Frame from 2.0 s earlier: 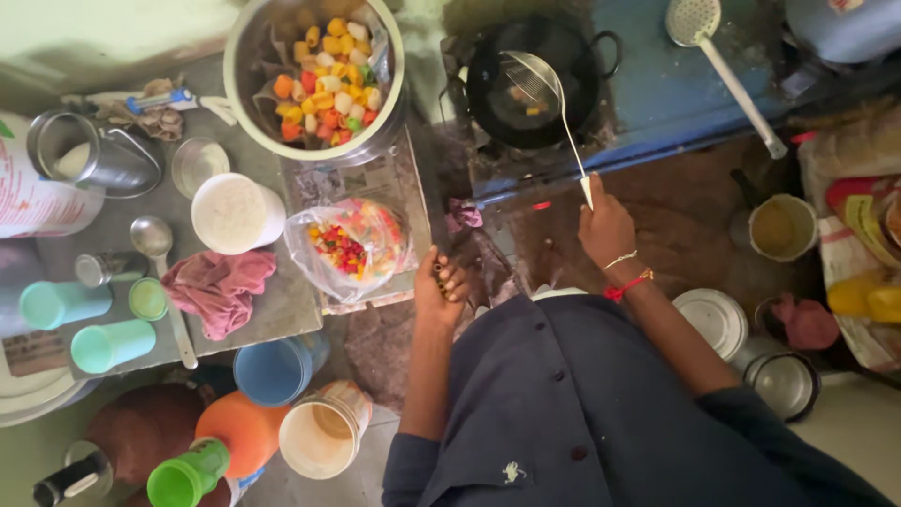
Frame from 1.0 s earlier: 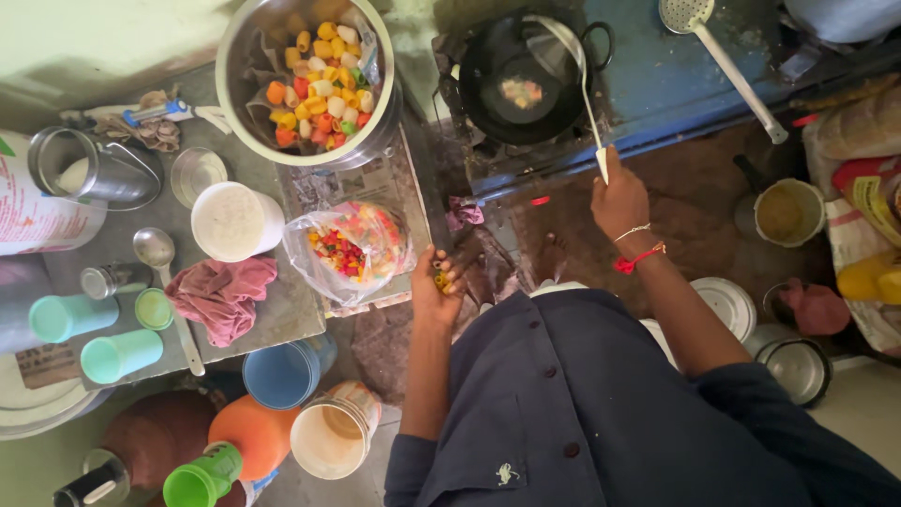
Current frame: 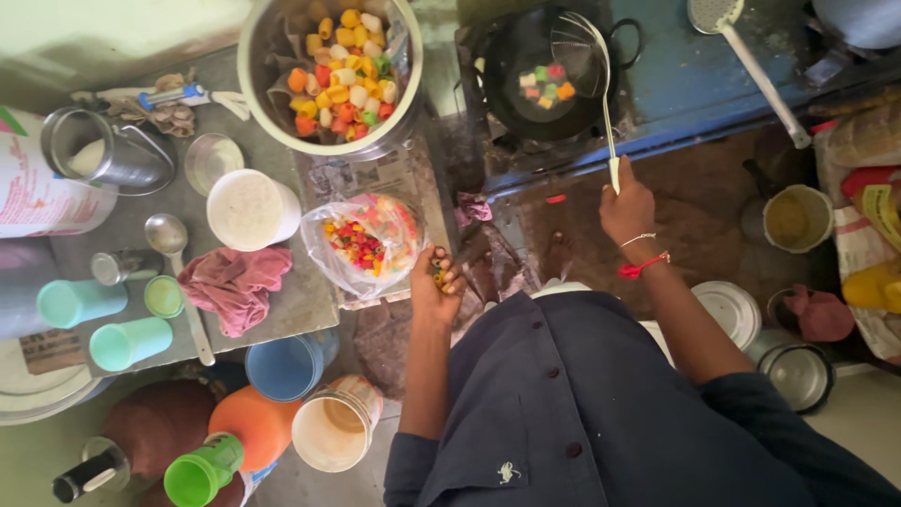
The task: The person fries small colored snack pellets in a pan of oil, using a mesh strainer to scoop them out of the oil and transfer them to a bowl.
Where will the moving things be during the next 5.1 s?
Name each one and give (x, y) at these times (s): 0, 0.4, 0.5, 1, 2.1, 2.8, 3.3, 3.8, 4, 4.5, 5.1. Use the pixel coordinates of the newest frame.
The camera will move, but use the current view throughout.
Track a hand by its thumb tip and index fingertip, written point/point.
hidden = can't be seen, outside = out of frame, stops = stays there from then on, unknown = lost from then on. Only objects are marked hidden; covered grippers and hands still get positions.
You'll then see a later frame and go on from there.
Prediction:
wire mesh strainer with white handle: (581, 56) (551, 82) (544, 82) (550, 70) (597, 38) (573, 44) (560, 73) (554, 72) (556, 54) (560, 68) (557, 55)
batch of colored snack pellets: (545, 86) (528, 84) (527, 79) (556, 69) (601, 37) (564, 49) (559, 70) (554, 65) (556, 51) (562, 63) (559, 53)
batch of colored snack pellets: (439, 273) (433, 274) (430, 276) (448, 270) hidden (529, 89) stops
left hand: (429, 246)/(437, 254) (420, 249)/(427, 258) (418, 249)/(426, 258) (434, 242)/(441, 251) (521, 124)/(524, 110) (344, 232)/(340, 228) (357, 227)/(336, 209) (393, 231)/(382, 221) (379, 231)/(372, 228) (331, 226)/(338, 229) (320, 239)/(327, 230)
right hand: (606, 187)/(624, 156) (566, 190)/(568, 190) (570, 189)/(569, 190) (576, 194)/(572, 181) (629, 187)/(621, 167) (602, 200)/(595, 185) (586, 202)/(579, 187) (579, 205)/(573, 190) (584, 206)/(577, 184) stops

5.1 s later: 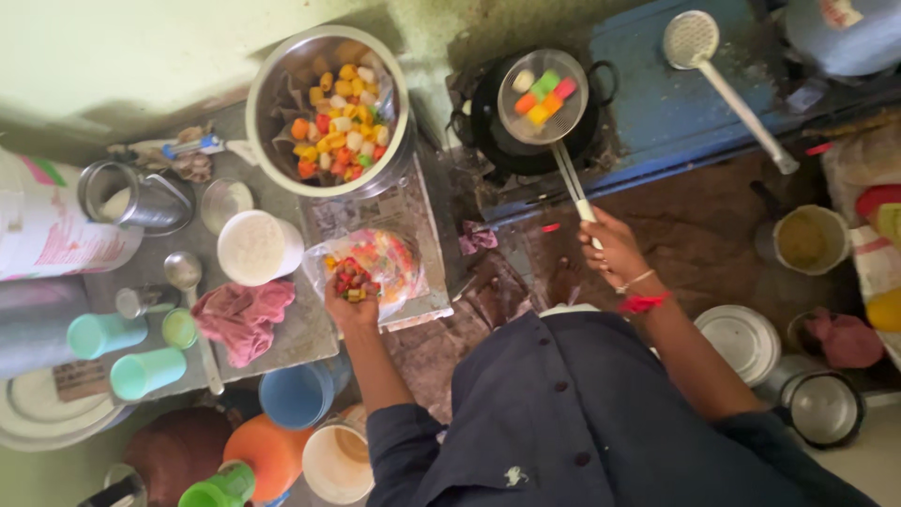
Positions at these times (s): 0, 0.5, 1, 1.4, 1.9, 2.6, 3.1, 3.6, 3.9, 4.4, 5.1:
wire mesh strainer with white handle: (543, 97) (516, 98) (357, 52) (544, 46) (530, 127) (542, 104) (565, 83) (571, 78) (558, 94) (538, 100) (532, 100)
batch of colored snack pellets: (543, 96) (512, 101) (316, 116) hidden hidden hidden hidden hidden hidden hidden hidden
batch of colored snack pellets: (519, 129) (519, 129) (519, 129) (519, 129) (505, 131) (536, 108) (559, 91) (567, 84) (555, 99) (535, 98) (526, 99)
batch of colored snack pellets: (352, 282) (354, 288) (354, 298) (369, 295) (374, 288) (373, 280) hidden hidden hidden hidden hidden
left hand: (332, 277)/(338, 269) (333, 273)/(344, 285) (345, 278)/(355, 288) (357, 277)/(366, 287) (357, 272)/(365, 285) (354, 264)/(364, 266) (501, 159)/(493, 165) (536, 153)/(518, 134) (461, 232)/(460, 237) (407, 276)/(416, 282) (438, 275)/(447, 286)
right hand: (583, 227)/(575, 210) (575, 226)/(568, 212) (441, 167)/(437, 123) (587, 181)/(600, 146) (562, 226)/(558, 220) (575, 224)/(568, 208) (605, 214)/(596, 196) (615, 216)/(605, 196) (597, 222)/(588, 204) (586, 224)/(578, 209) (578, 233)/(570, 215)

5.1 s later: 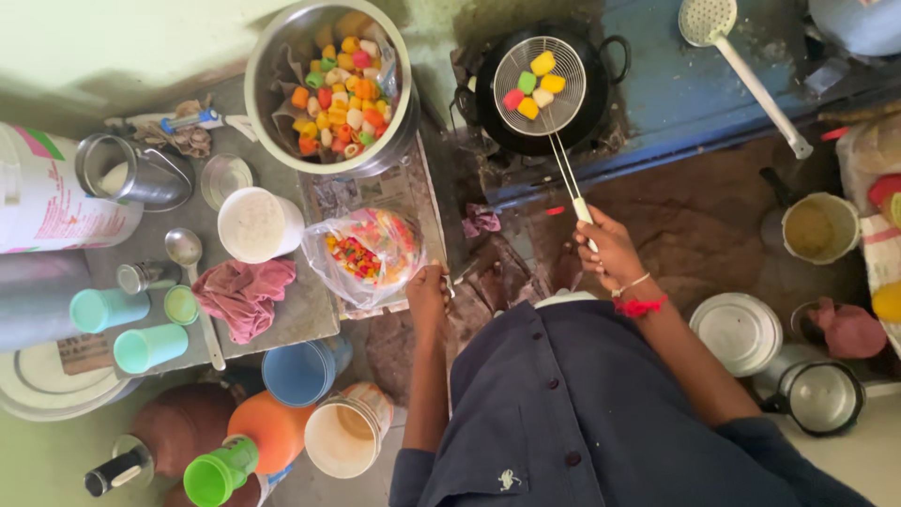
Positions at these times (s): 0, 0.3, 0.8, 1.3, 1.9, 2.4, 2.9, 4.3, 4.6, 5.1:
wire mesh strainer with white handle: (541, 86) (537, 95) (542, 109) (499, 82) (391, 18) (585, 72) (537, 105) (567, 86) (584, 63) (566, 92)
batch of colored snack pellets: (534, 86) (530, 90) (545, 108) (495, 82) (311, 90) hidden hidden hidden hidden hidden
batch of colored snack pellets: hidden hidden hidden hidden (540, 107) (540, 107) (514, 107) (528, 120) stops
left hand: (436, 264)/(445, 277) (438, 260)/(447, 274) (444, 260)/(451, 274) (440, 260)/(450, 271) (420, 288)/(430, 297) (452, 273)/(460, 286) stops
right hand: (581, 227)/(575, 208) (579, 233)/(573, 213) (575, 230)/(569, 211) (568, 226)/(563, 195) (470, 151)/(469, 108) (615, 202)/(629, 172) (575, 214)/(571, 206) (609, 213)/(622, 178) (621, 203)/(638, 167) (602, 214)/(613, 184)

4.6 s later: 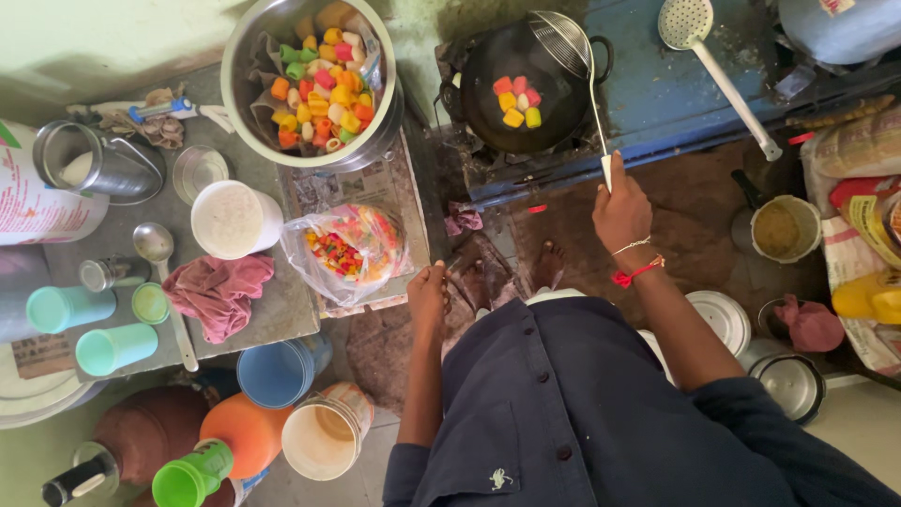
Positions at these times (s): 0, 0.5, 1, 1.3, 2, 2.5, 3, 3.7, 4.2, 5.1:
wire mesh strainer with white handle: (565, 46) (547, 77) (529, 88) (516, 82) (535, 77) (536, 78) (531, 76) (573, 57) (569, 59) (539, 57)
batch of colored snack pellets: (517, 103) (517, 103) (512, 87) (517, 90) (525, 92) (525, 93) (521, 91) (564, 73) (561, 73) (528, 62)
batch of colored snack pellets: hidden hidden hidden hidden hidden hidden (324, 272) (432, 179) (519, 103) (519, 103)
left hand: (439, 263)/(446, 276) (433, 263)/(441, 277) (429, 264)/(438, 277) (430, 252)/(437, 253) (326, 251)/(320, 250) (340, 241)/(339, 243) (304, 262)/(308, 250) (513, 130)/(500, 131) (515, 132)/(511, 121) (353, 244)/(340, 236)
right hand: (601, 187)/(618, 151) (582, 199)/(594, 170) (560, 206)/(557, 200) (566, 211)/(561, 189) (580, 211)/(572, 191) (578, 211)/(570, 196) (579, 208)/(568, 191) (626, 204)/(613, 184) (624, 203)/(609, 188) (583, 205)/(574, 189)

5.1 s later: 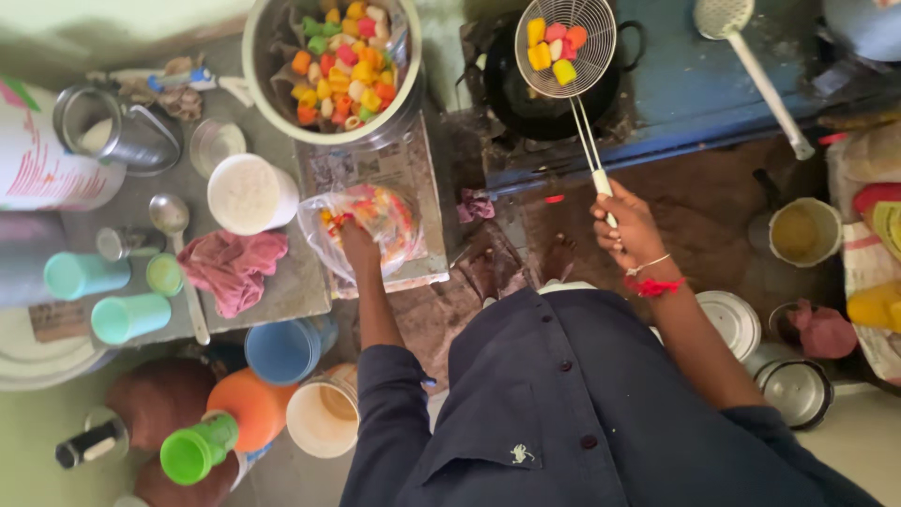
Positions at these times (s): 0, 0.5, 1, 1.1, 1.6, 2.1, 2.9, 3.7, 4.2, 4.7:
wire mesh strainer with white handle: (566, 45) (559, 81) (570, 65) (561, 81) (560, 55) (381, 9) (572, 63) (568, 56) (596, 31) (548, 92)
batch of colored snack pellets: (555, 49) (561, 77) (564, 69) (558, 76) (558, 61) (335, 44) hidden hidden hidden hidden
batch of colored snack pellets: (545, 91) (545, 91) (545, 91) (545, 91) (545, 91) (545, 91) (545, 91) (545, 91) (545, 91) (518, 92)
left hand: (366, 228)/(353, 220) (381, 230)/(362, 227) (378, 231)/(365, 225) (383, 232)/(366, 227) (378, 232)/(366, 223) (384, 238)/(366, 220) (386, 238)/(365, 230) stops
right hand: (601, 199)/(593, 183) (589, 207)/(581, 191) (597, 213)/(591, 192) (592, 209)/(585, 194) (595, 209)/(589, 186) (450, 123)/(450, 75) (590, 186)/(599, 163) (601, 200)/(616, 163) (625, 175)/(641, 140) (573, 198)/(570, 190)

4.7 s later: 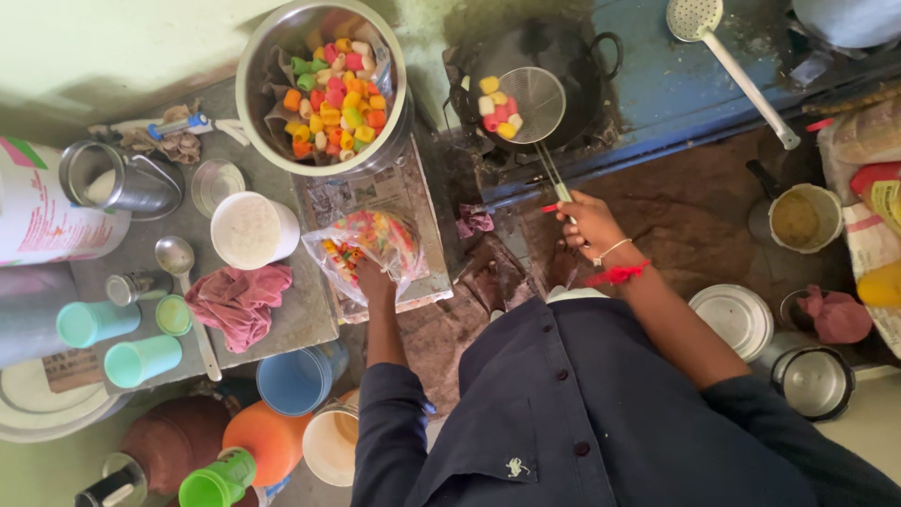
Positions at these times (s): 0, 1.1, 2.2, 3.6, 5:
wire mesh strainer with white handle: (528, 106) (516, 99) (534, 69) (554, 70) (528, 74)
batch of colored snack pellets: (498, 108) (518, 92) (532, 64) (546, 73) (526, 74)
left hand: (386, 258)/(365, 254) (387, 250)/(368, 236) (342, 240)/(347, 244) (494, 121)/(482, 121) (373, 259)/(364, 243)
right hand: (563, 206)/(559, 198) (569, 218)/(561, 202) (577, 213)/(569, 192) (613, 215)/(601, 195) (571, 212)/(563, 193)

